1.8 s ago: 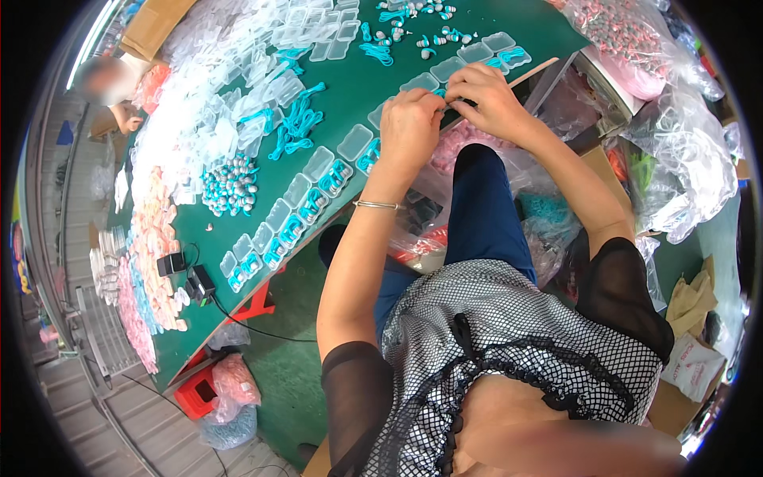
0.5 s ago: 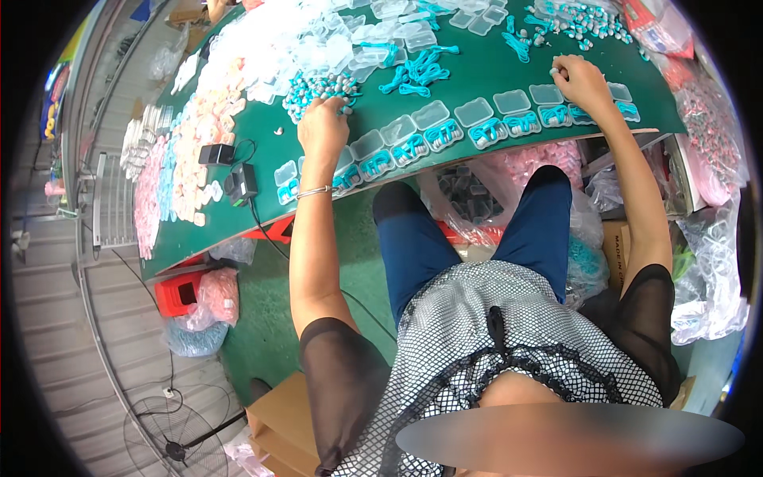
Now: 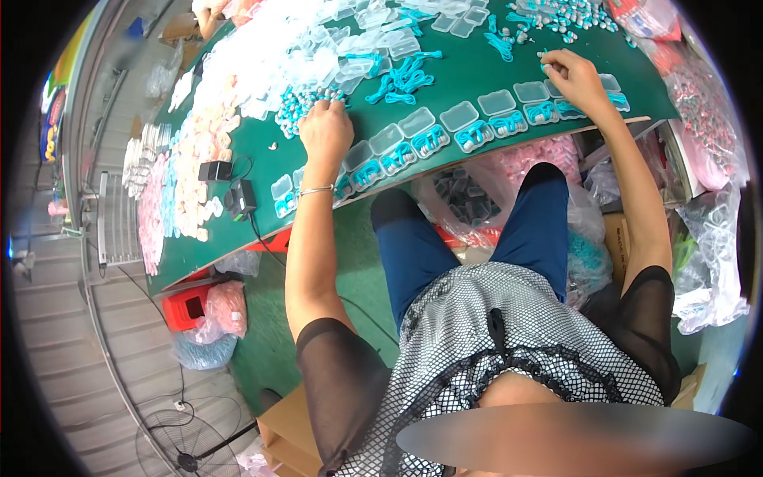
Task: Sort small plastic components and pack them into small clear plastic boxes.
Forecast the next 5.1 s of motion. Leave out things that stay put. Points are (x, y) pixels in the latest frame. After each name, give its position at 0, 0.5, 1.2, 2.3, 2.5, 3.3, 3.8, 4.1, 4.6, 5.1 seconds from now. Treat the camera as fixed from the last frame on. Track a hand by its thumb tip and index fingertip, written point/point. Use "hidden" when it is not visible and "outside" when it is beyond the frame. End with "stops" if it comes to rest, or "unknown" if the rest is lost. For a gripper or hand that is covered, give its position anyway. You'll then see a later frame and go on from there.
teal and silver earbud: (545, 68) (571, 89) hidden hidden hidden hidden hidden hidden hidden hidden
teal and silver earbud: hidden hidden hidden hidden hidden hidden hidden (373, 90) (558, 93) hidden
teal and silver earbud: hidden hidden hidden hidden hidden hidden (567, 72) (581, 80) (601, 97) hidden
left hand: (343, 114)/(340, 112) (486, 82)/(488, 73) (558, 110)/(558, 108) (559, 109)/(558, 106) (558, 110)/(558, 103) (334, 110)/(333, 104) (331, 109)/(333, 106) (371, 89)/(372, 86) (557, 95)/(554, 88) (585, 104)/(585, 102)
right hand: (548, 69)/(546, 62) (577, 94)/(572, 84) (580, 116)/(580, 112) (580, 115)/(582, 108) (576, 91)/(576, 84) (546, 59)/(541, 51) (572, 75)/(569, 66) (587, 82)/(583, 73) (608, 101)/(607, 92) (602, 110)/(604, 106)

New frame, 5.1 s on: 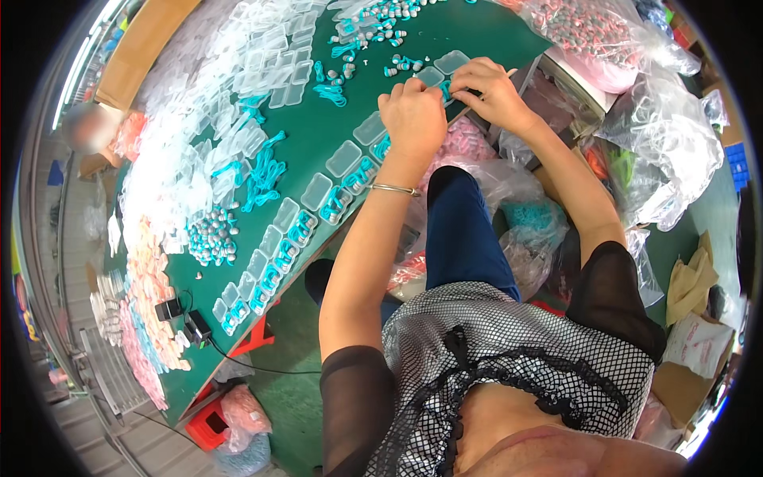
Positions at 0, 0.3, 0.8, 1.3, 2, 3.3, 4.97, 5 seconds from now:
left hand: (436, 100)/(435, 98) (434, 99)/(432, 99) (439, 102)/(430, 90) (448, 105)/(433, 95) (413, 129)/(404, 113) (269, 172)/(269, 161) (463, 92)/(450, 68) (463, 92)/(450, 65)
right hand: (457, 95)/(457, 89) (459, 94)/(457, 89) (452, 93)/(453, 87) (453, 89)/(457, 85) (424, 60)/(418, 61) (459, 47)/(449, 40) (462, 49)/(458, 42) (462, 51)/(457, 43)

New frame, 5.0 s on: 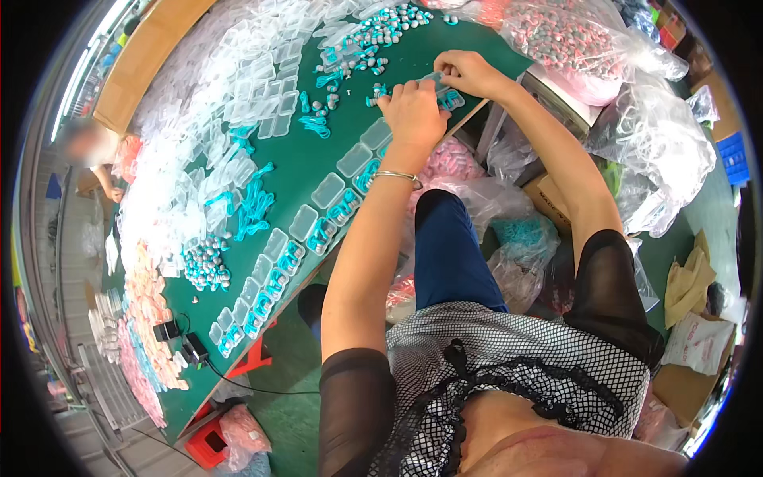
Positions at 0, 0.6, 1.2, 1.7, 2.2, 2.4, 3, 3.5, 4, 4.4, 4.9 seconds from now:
clear plastic box with teal earphones: (410, 114) (410, 114) (410, 114) (423, 118) (427, 118) (430, 123) (421, 97) (418, 98) stops
clear plastic box with teal earphones: (382, 143) (382, 143) (382, 143) (382, 143) (382, 143) (382, 143) (382, 143) (402, 150) (401, 149) (404, 149) (407, 149)
left hand: (444, 117)/(430, 90) (442, 101)/(436, 93) (423, 140)/(405, 116) (424, 136)/(407, 105) (423, 130)/(415, 115) (425, 132)/(419, 121) (403, 154)/(385, 130) (412, 163)/(396, 128) (414, 161)/(396, 121) (415, 156)/(402, 131) (410, 152)/(404, 137)
right hand: (442, 75)/(438, 67) (461, 102)/(453, 84) (460, 87)/(447, 73) (423, 100)/(416, 91) (436, 126)/(427, 109) (436, 129)/(429, 115) (439, 101)/(429, 91) (405, 121)/(396, 115) (435, 136)/(420, 128) (442, 150)/(426, 136) (421, 146)/(410, 129)

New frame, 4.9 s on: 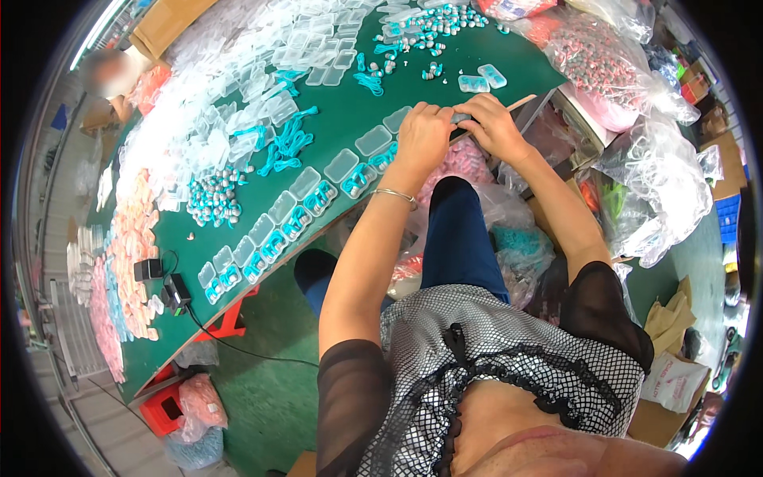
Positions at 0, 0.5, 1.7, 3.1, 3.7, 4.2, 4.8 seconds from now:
clear plastic box with teal earphones: (460, 118) (451, 92) hidden (455, 90) stops
clear plastic box with teal earphones: (396, 122) (396, 122) (426, 102) hidden (427, 100) stops
clear plastic box with teal earphones: (379, 149) (379, 149) (379, 149) (399, 120) stops
clear plastic box with teal earphones: (349, 173) (349, 173) (349, 173) (349, 173) (360, 172) (365, 168) (370, 167)
left hand: (453, 128)/(450, 113) (423, 150)/(409, 125) (394, 165)/(378, 133) (367, 194)/(348, 170) (369, 191)/(344, 154) (371, 190)/(351, 157) (371, 182)/(363, 166)
right hand: (463, 126)/(457, 108) (449, 102)/(442, 87) (445, 108)/(437, 91) (405, 123)/(391, 110) (376, 152)/(362, 146) (397, 169)/(385, 160) (405, 168)/(386, 148)

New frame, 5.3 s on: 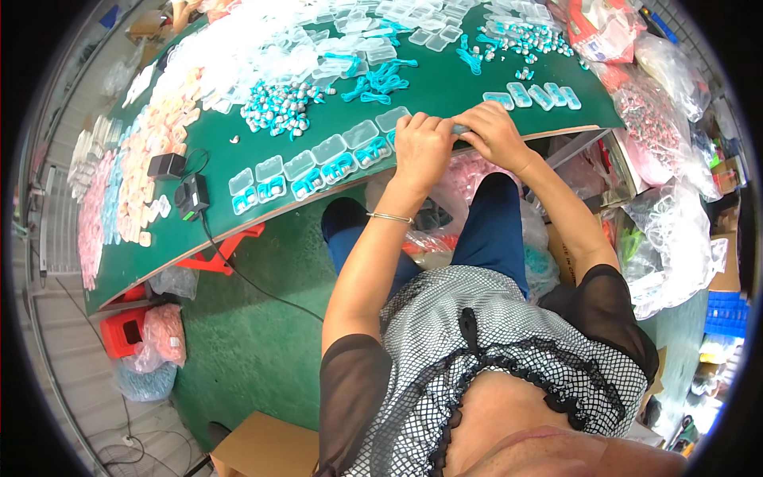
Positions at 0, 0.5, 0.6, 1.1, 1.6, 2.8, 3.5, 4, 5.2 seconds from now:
clear plastic box with teal earphones: (459, 128) (466, 109) stops
clear plastic box with teal earphones: (392, 124) (392, 124) (413, 128) (420, 132) (426, 119) (433, 116) stops
clear plastic box with teal earphones: (366, 143) (366, 143) (366, 143) (366, 143) (366, 143) (387, 141) (399, 121) stops
clear plastic box with teal earphones: (335, 159) (335, 159) (335, 159) (335, 159) (335, 159) (335, 159) (343, 153) (349, 154) (368, 137)
left hand: (454, 141)/(452, 122) (412, 154)/(400, 129) (414, 155)/(404, 128) (414, 144)/(407, 125) (391, 160)/(374, 130) (385, 153)/(377, 143) (348, 174)/(329, 153) (350, 164)/(339, 150) (322, 188)/(303, 167)
right hand: (465, 134)/(458, 118) (431, 115)/(419, 95) (419, 117)/(408, 101) (429, 141)/(423, 125) (452, 120)/(440, 108) (397, 147)/(389, 132) (351, 135)/(336, 123) (362, 159)/(346, 146) (336, 182)/(316, 165)

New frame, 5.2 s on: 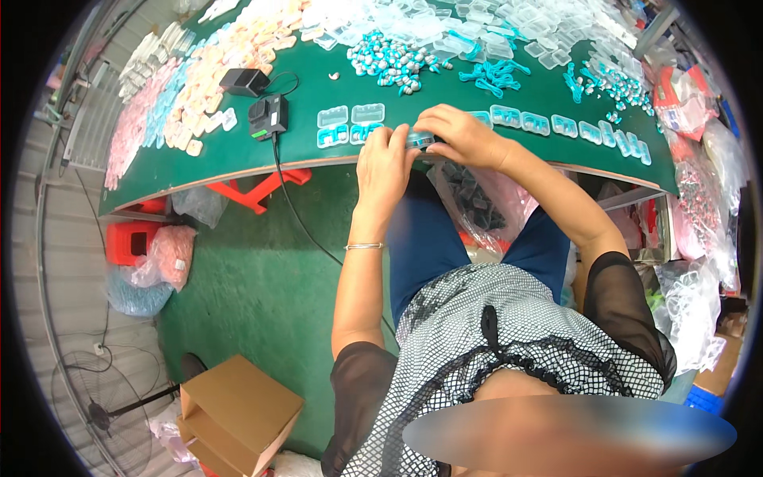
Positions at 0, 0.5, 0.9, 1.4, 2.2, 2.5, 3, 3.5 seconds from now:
clear plastic box with teal earphones: (418, 138) (425, 137) (435, 126) (448, 113) (448, 113) (448, 113) (448, 113) hidden
clear plastic box with teal earphones: (367, 123) (367, 123) (369, 122) (369, 137) (391, 136) stops
left hand: (414, 152)/(403, 125) (430, 144)/(417, 130) (371, 147)/(353, 129) (368, 150)/(349, 121) (394, 144)/(383, 128) (395, 144)/(385, 129) (398, 144)/(384, 126) (400, 150)/(382, 124)
right hand: (430, 150)/(418, 128) (439, 139)/(431, 125) (404, 114)/(401, 102) (372, 133)/(368, 120) (401, 144)/(390, 129) (404, 142)/(391, 129) (409, 139)/(391, 121) (413, 139)/(392, 121)

